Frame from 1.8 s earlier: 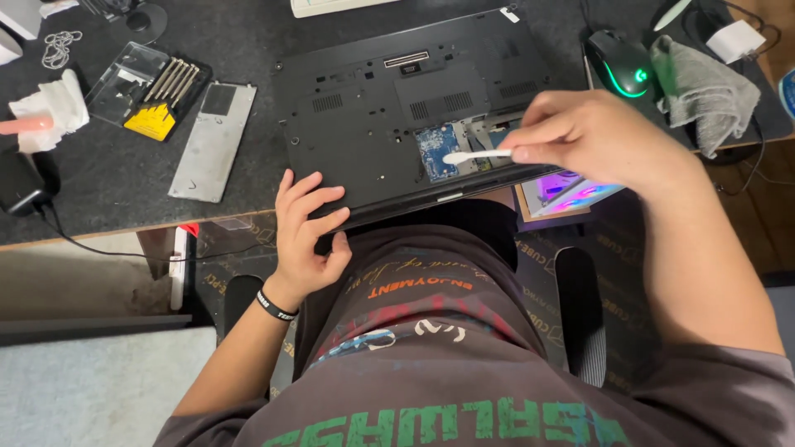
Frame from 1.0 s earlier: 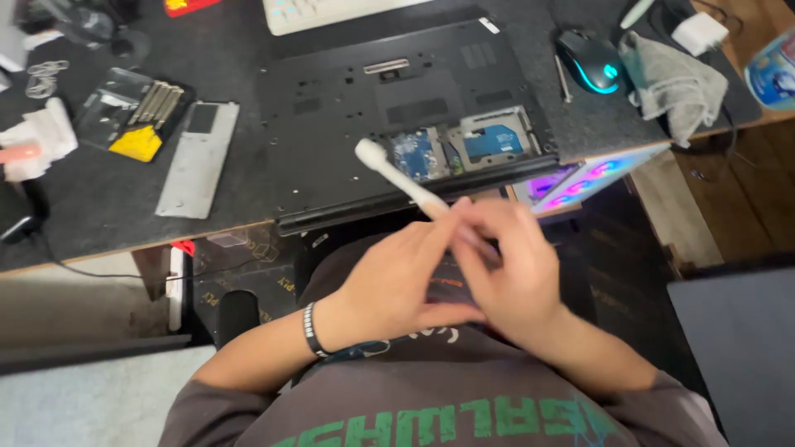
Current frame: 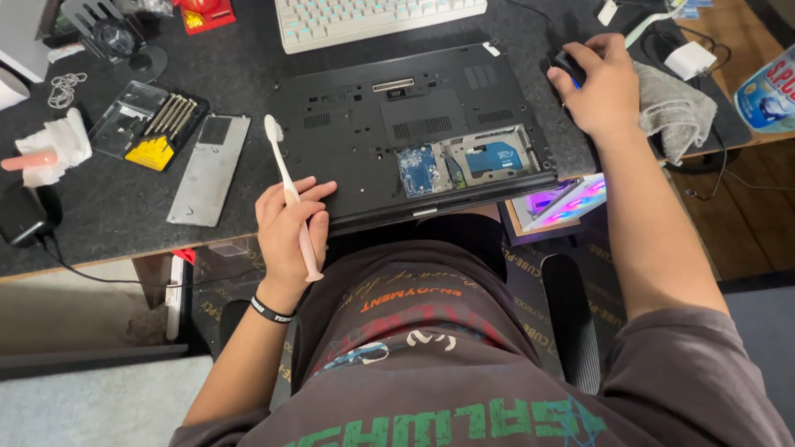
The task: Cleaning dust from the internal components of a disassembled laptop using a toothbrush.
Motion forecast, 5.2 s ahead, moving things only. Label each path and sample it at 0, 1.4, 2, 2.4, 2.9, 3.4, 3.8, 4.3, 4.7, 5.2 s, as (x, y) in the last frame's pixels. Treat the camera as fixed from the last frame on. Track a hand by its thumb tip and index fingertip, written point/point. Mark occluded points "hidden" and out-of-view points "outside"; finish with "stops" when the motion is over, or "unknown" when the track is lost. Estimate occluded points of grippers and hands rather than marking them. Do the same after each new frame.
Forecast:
white and pink toothbrush: (292, 196) (291, 201) (293, 202) (400, 183) (524, 121) (468, 145) (475, 146) (490, 169) (501, 165) (482, 153)
black computer mouse with colored lights: (571, 70) (589, 68) (589, 70) stops
small metal screwdriver: hidden (554, 82) (528, 79) stops
left hand: (329, 209)/(324, 211) (328, 211)/(325, 214) (330, 215)/(327, 216) (432, 210)/(444, 172) (417, 260)/(423, 212) (334, 241)/(355, 179) (320, 249)/(341, 195) (325, 236)/(333, 204) stops
right hand: (555, 74)/(567, 50) (542, 112)/(541, 104) (581, 75)/(593, 52) (436, 260)/(447, 190) (535, 159)/(534, 117) (477, 151)/(476, 137) (484, 146)/(482, 134) (499, 173)/(497, 156) (510, 166)/(509, 153) (491, 156)/(493, 143)

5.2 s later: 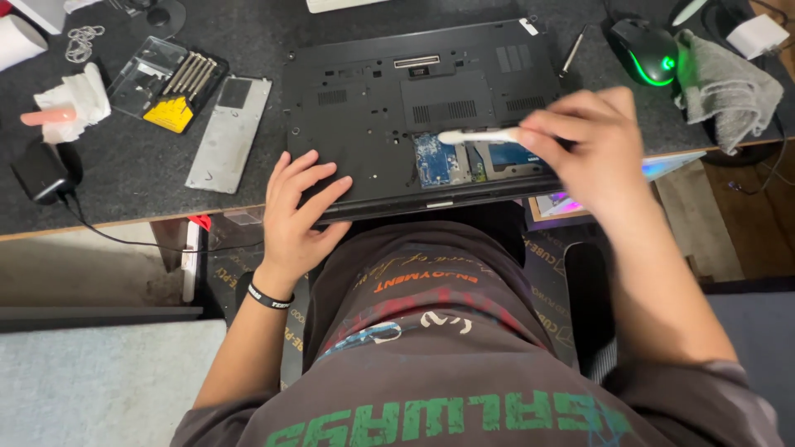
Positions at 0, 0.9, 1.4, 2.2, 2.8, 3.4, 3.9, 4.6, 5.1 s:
white and pink toothbrush: (512, 134) (524, 144) (570, 145) (500, 179) (501, 158) (562, 137) (550, 161) (588, 147) (534, 224)
left hand: (343, 216)/(349, 182) (345, 215)/(349, 185) (344, 214)/(347, 184) (347, 214)/(349, 183) (346, 213)/(348, 183) (346, 212)/(348, 184) (347, 212)/(348, 183) (346, 212)/(347, 183) (355, 200)/(349, 180)
right hand: (521, 138)/(526, 124) (532, 149)/(533, 137) (579, 151)/(589, 135) (507, 183)/(508, 173) (508, 159)/(511, 145) (571, 147)/(580, 129) (578, 191)/(587, 150) (541, 272)/(578, 169) (547, 293)/(530, 257)

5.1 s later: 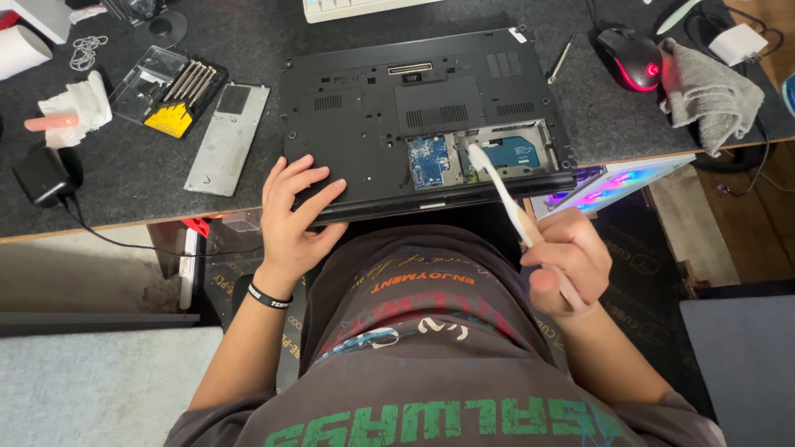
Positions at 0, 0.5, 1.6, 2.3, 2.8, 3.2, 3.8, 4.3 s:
white and pink toothbrush: (524, 223) (473, 211) (567, 178) (599, 129) (571, 119) (539, 132) (495, 128) (495, 129)
left hand: (352, 202)/(345, 182) (353, 202)/(347, 181) (352, 203)/(346, 183) (342, 217)/(345, 186) (342, 216)/(344, 187) (342, 218)/(345, 186) (351, 203)/(346, 182) (351, 203)/(346, 182)
right hand: (537, 289)/(521, 256) (466, 242)/(462, 200) (584, 214)/(570, 164) (616, 173)/(633, 127) (578, 161)/(597, 109) (537, 171)/(549, 122) (505, 126)/(499, 119) (486, 133)/(497, 124)

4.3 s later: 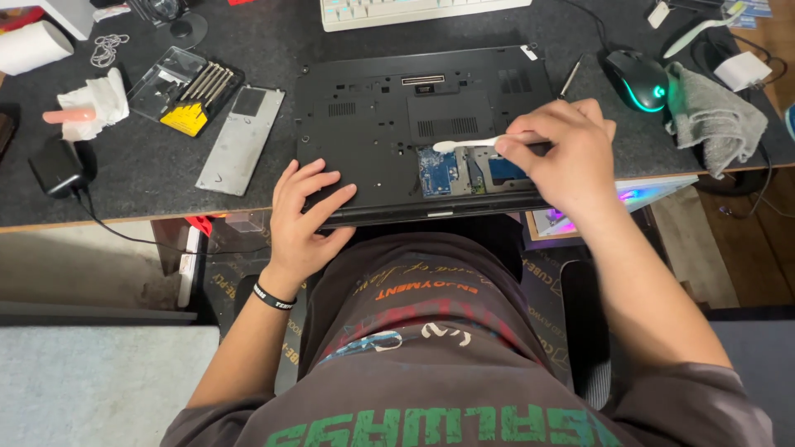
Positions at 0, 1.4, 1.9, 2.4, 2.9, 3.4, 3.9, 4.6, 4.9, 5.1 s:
white and pink toothbrush: (504, 142) (508, 158) (493, 153) (507, 166) (503, 174) (498, 172) (507, 174) (499, 172) stops
left hand: (360, 207)/(356, 186) (349, 223)/(355, 190) (360, 209)/(357, 187) (360, 209)/(357, 188) (349, 220)/(355, 190) (352, 217)/(355, 190) (351, 219)/(354, 190) (360, 209)/(357, 188) (349, 222)/(357, 190) (350, 224)/(356, 191)
right hand: (496, 145)/(507, 137) (509, 163)/(518, 150) (490, 154)/(498, 148) (507, 167)/(515, 156) (505, 177)/(509, 167) (498, 176)/(500, 168) (507, 177)/(510, 166) (498, 177)/(502, 163) stops

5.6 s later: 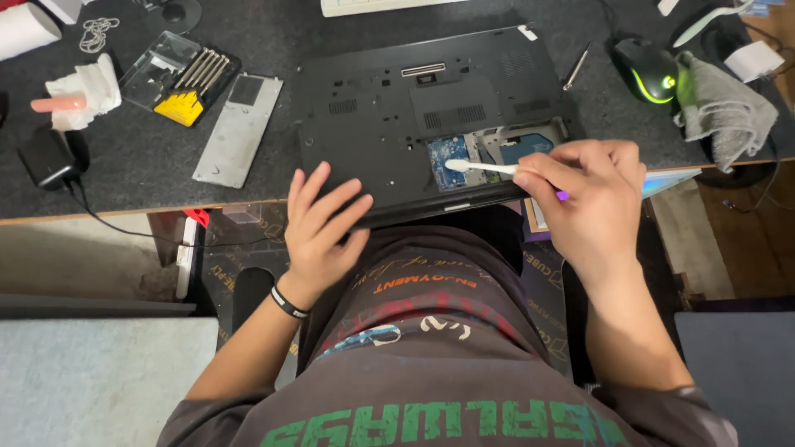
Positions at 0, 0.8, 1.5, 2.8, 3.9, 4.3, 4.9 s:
white and pink toothbrush: (517, 170) (484, 206) (503, 137) (507, 151) (510, 180) (517, 190) (528, 182)
left hand: (359, 221)/(370, 199) (371, 230)/(385, 220) (352, 219)/(365, 207) stops
right hand: (520, 172)/(524, 163) (500, 234)/(490, 204) (524, 142)/(508, 134) (531, 158)/(516, 149) (537, 192)/(511, 180) (548, 203)/(516, 189) (561, 199)/(531, 177)

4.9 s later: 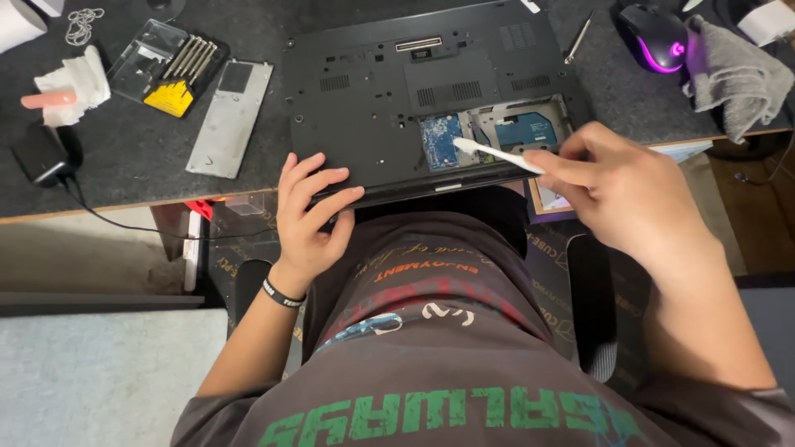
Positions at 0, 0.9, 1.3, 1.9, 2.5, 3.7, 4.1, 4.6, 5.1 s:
white and pink toothbrush: (527, 164) (425, 201) (399, 196) (415, 190) (417, 193) (418, 200) (430, 210) stops
black computer mouse with colored lights: (652, 37) (652, 37) (652, 37) (634, 39) (621, 41) (623, 39) (629, 38) (621, 40) (614, 39)
left hand: (348, 208)/(360, 192) (449, 206)/(443, 193) (404, 213)/(413, 175) (435, 203)/(430, 166) (438, 213)/(431, 169) (430, 210)/(434, 178) (438, 222)/(448, 192) stops
right hand: (562, 180)/(530, 158) (452, 284)/(480, 200) (631, 65)/(667, 15) (617, 46)/(638, 12) (608, 51)/(625, 15) (608, 47)/(619, 16) (616, 47)/(627, 17) (596, 53)/(616, 19) (584, 56)/(609, 18)

